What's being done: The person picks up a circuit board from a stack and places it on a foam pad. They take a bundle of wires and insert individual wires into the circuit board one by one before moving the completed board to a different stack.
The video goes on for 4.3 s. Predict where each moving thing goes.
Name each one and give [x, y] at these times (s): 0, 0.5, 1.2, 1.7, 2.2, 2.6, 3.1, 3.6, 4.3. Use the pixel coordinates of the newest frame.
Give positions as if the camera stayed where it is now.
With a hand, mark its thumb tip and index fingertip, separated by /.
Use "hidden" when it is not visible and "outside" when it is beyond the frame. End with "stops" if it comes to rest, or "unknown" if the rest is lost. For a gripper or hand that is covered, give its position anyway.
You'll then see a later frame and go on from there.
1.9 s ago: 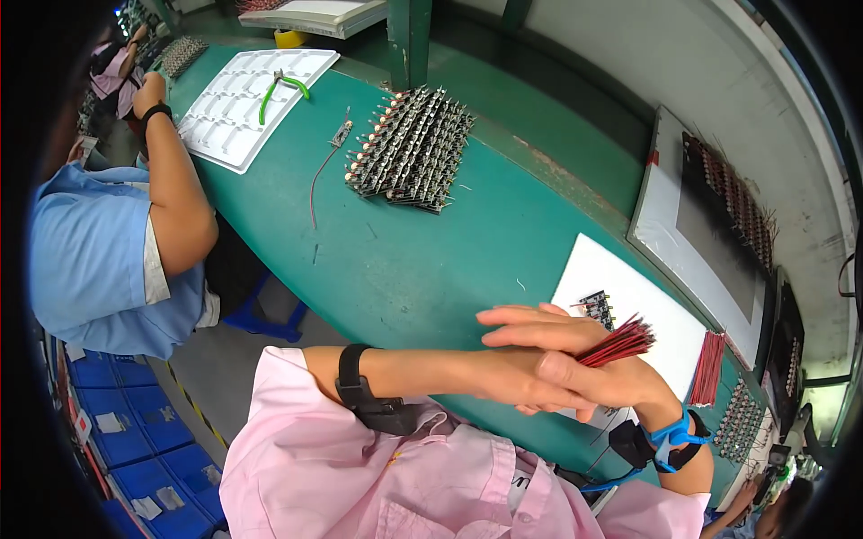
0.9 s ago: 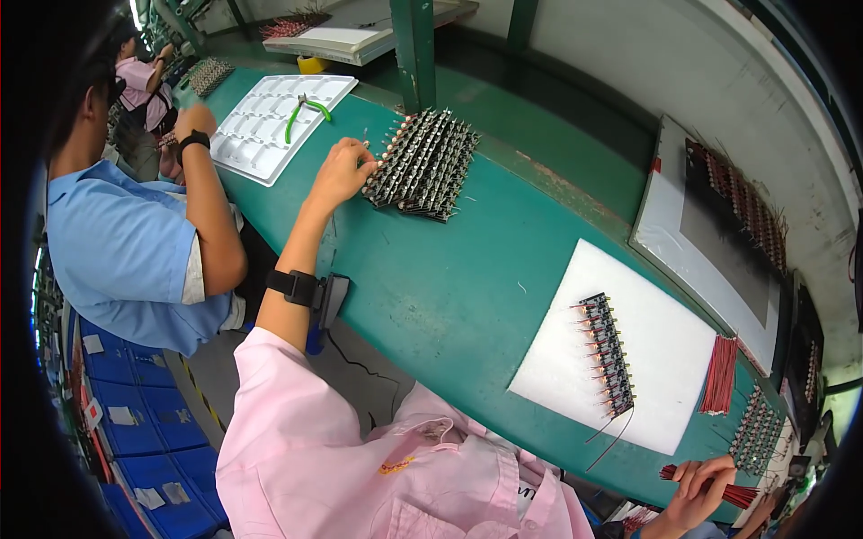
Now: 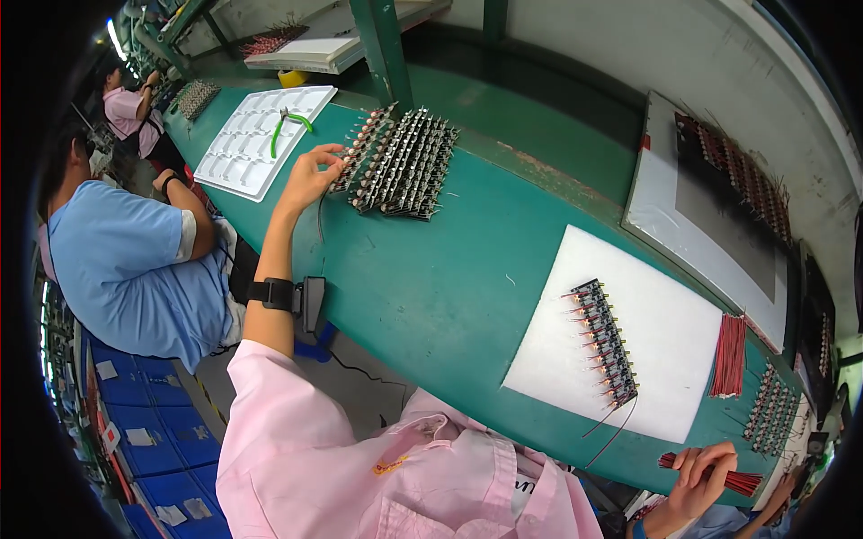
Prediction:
bundle of red wires: [712, 472] [707, 472] [700, 479] [702, 467] [701, 460] [699, 463] [701, 467] [694, 492] [694, 476]
long black circuit board: [364, 148] [483, 167] [531, 211] stops
long black circuit board: hidden hidden hidden [377, 159] [378, 163] [372, 160] [527, 142] [650, 209] [660, 216]
left hand: [345, 166]/[342, 170] [448, 173]/[442, 171] [494, 216]/[489, 214] [360, 143]/[352, 142] [369, 164]/[361, 167] [361, 157]/[354, 161] [514, 134]/[495, 130] [643, 199]/[632, 193] [506, 135]/[492, 132]
right hand: [740, 451]/[712, 460] [730, 457]/[693, 462] [718, 464]/[684, 472] [719, 449]/[688, 460] [721, 437]/[690, 450] [717, 442]/[687, 455] [714, 450]/[680, 458] [702, 478]/[667, 477] [707, 459]/[673, 468]

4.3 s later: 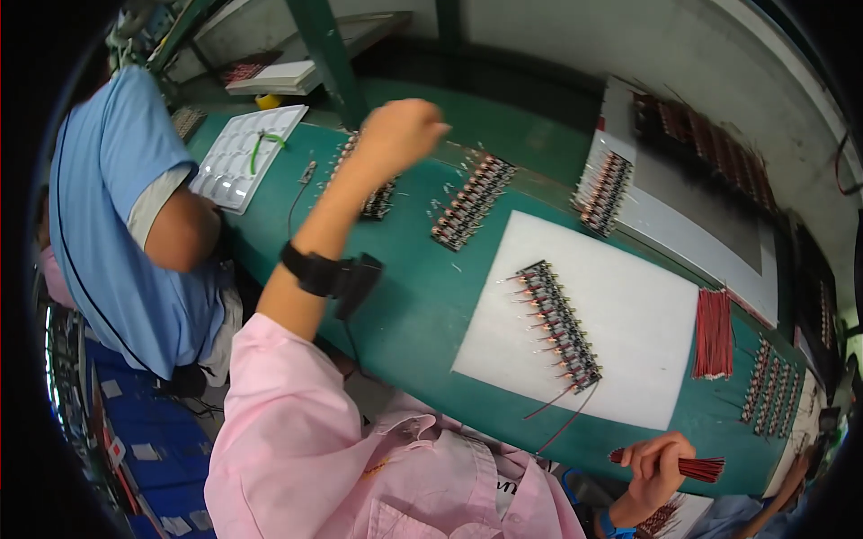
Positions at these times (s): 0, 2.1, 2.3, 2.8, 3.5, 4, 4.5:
bundle of red wires: [672, 464] [666, 471] [673, 471] [651, 439] [645, 437] [673, 438] [675, 429]
long black circuit board: hidden [455, 83] [491, 86] [616, 145] [649, 211] [658, 213] [658, 213]
left hand: [440, 133]/[429, 132] [424, 71]/[454, 82] [459, 84]/[481, 97] [601, 142]/[591, 148] [641, 203]/[630, 196] [508, 131]/[490, 135] [344, 173]/[335, 171]
right hand: [683, 443]/[647, 455] [674, 454]/[636, 462] [677, 449]/[647, 455] [648, 407]/[627, 415] [639, 405]/[621, 412] [664, 407]/[645, 417] [668, 398]/[649, 411]

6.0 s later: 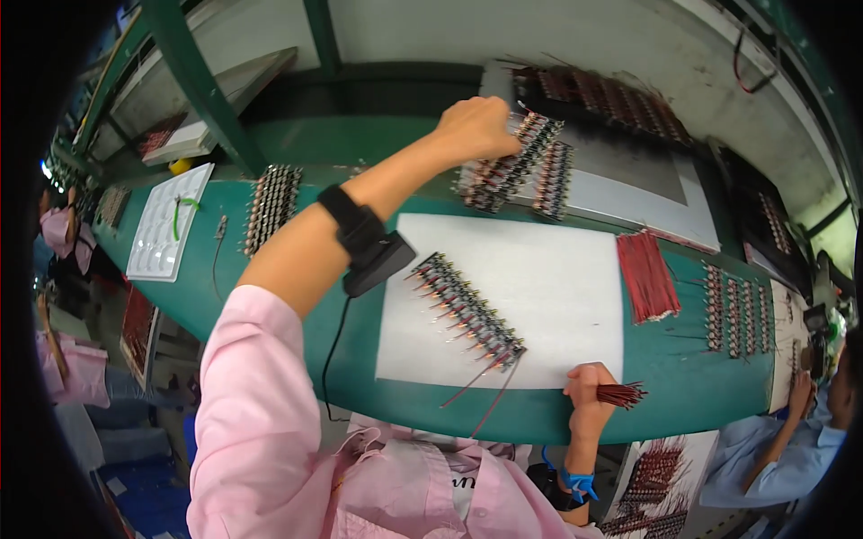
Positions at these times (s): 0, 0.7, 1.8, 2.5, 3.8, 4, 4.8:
bundle of red wires: [608, 393] [602, 395] [631, 394] [629, 394] hidden hidden [623, 408]
long black circuit board: [515, 162] [603, 190] stops
long black circuit board: hidden hidden [261, 217] [264, 215] [234, 211] [233, 215] [402, 168]
left hand: [504, 148]/[491, 141] [596, 182]/[589, 175] [257, 225]/[248, 226] [258, 220]/[250, 225] [225, 224]/[221, 229] [224, 229]/[220, 233] [372, 174]/[364, 174]
right hand: [591, 365]/[575, 379] [583, 366]/[566, 376] [616, 366]/[596, 379] [615, 364]/[595, 379] unknown

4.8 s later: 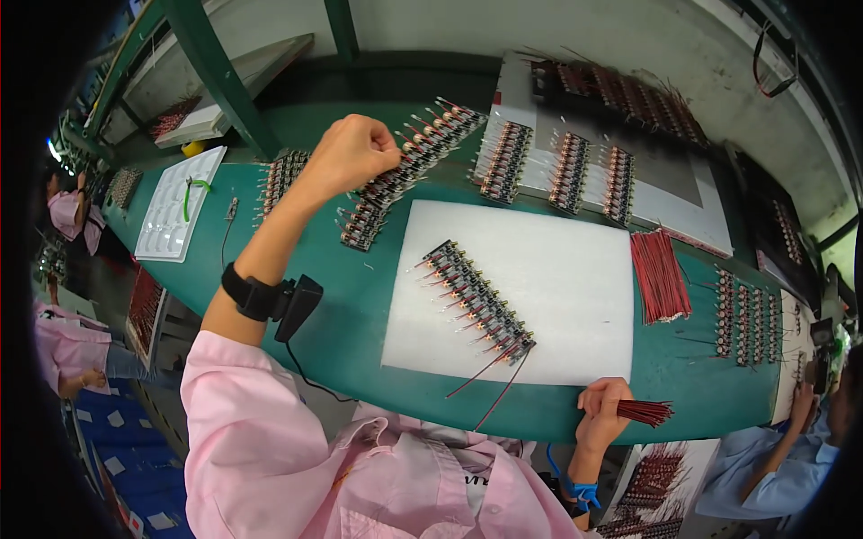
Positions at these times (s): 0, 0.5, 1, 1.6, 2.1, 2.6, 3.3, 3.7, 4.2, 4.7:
bundle of red wires: [631, 410] [624, 418] [624, 412] [624, 421] [626, 443] [631, 423] [539, 330] [341, 259] [358, 277] [515, 174]
long black circuit board: [422, 152] [220, 252] [244, 272] [243, 254] [236, 256] stops
left hand: [392, 157]/[383, 158] [208, 270]/[206, 280] [229, 288]/[227, 291] [223, 263]/[220, 261] [290, 206]/[266, 191] [298, 206]/[271, 181] [521, 353]/[546, 290] [364, 253]/[360, 300] [377, 276]/[377, 295] [524, 181]/[530, 217]
right hand: [620, 383]/[594, 390] [615, 391]/[589, 398] [609, 380]/[588, 393] [613, 392]/[593, 403] [616, 413]/[593, 420] [618, 390]/[594, 400] [500, 366]/[501, 364] [562, 345]/[557, 331] [661, 308]/[653, 296] [581, 308]/[583, 306]

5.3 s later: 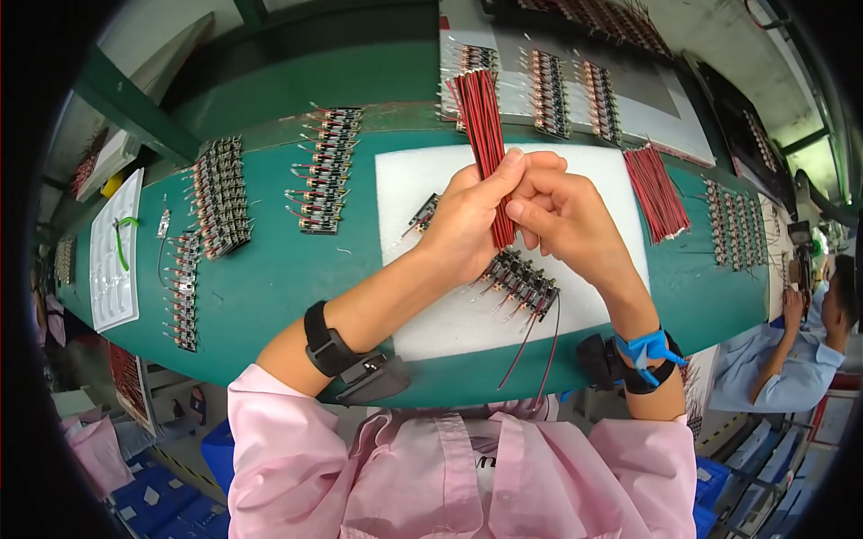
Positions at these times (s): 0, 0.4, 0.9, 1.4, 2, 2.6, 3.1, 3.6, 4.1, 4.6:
bundle of red wires: [487, 155] [492, 162] [522, 177] [525, 184] [531, 192] [543, 208] [542, 230] [490, 359] stops
single red wire: hidden [534, 139] [602, 152] [607, 164] [612, 183] [604, 212] [618, 236] [599, 227] stops
left hand: [511, 146]/[556, 164] [520, 151]/[557, 167] [550, 207]/[541, 221] [549, 219]/[541, 231] [549, 230]/[546, 240] [548, 241]/[540, 241] [542, 273]/[534, 276] [490, 340]/[459, 319] [489, 342]/[464, 316] [490, 340]/[464, 313]
right hand: [514, 199]/[520, 214] [533, 200]/[539, 217] [570, 193]/[569, 202] [574, 199]/[572, 207] [569, 213]/[569, 224] [569, 233]/[565, 237] [558, 277]/[561, 272] [546, 264]/[549, 265] unknown

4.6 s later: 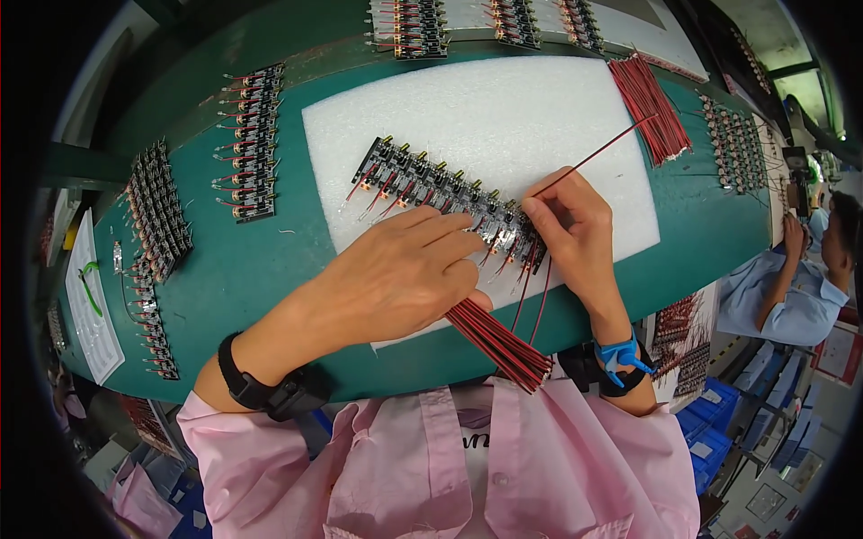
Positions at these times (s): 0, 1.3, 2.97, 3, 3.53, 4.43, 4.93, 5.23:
bundle of red wires: [481, 333] [428, 100] [516, 158] [515, 160] [454, 119] [461, 118] [447, 110] [441, 108]
single red wire: [593, 155] [516, 328] stops
single red wire: hidden hidden [579, 134] [579, 138] [564, 129] [568, 131] [564, 129] [552, 130]
left hand: [476, 310]/[440, 285] [461, 95]/[482, 130] [515, 194]/[502, 197] [513, 194]/[500, 197] [485, 153]/[479, 170] [489, 156]/[482, 173] [482, 141]/[483, 159] [479, 136]/[480, 150]
right hand: [530, 203]/[536, 204] [541, 237]/[526, 218] [528, 186]/[531, 195] [527, 188]/[532, 196] [515, 201]/[524, 201] stops

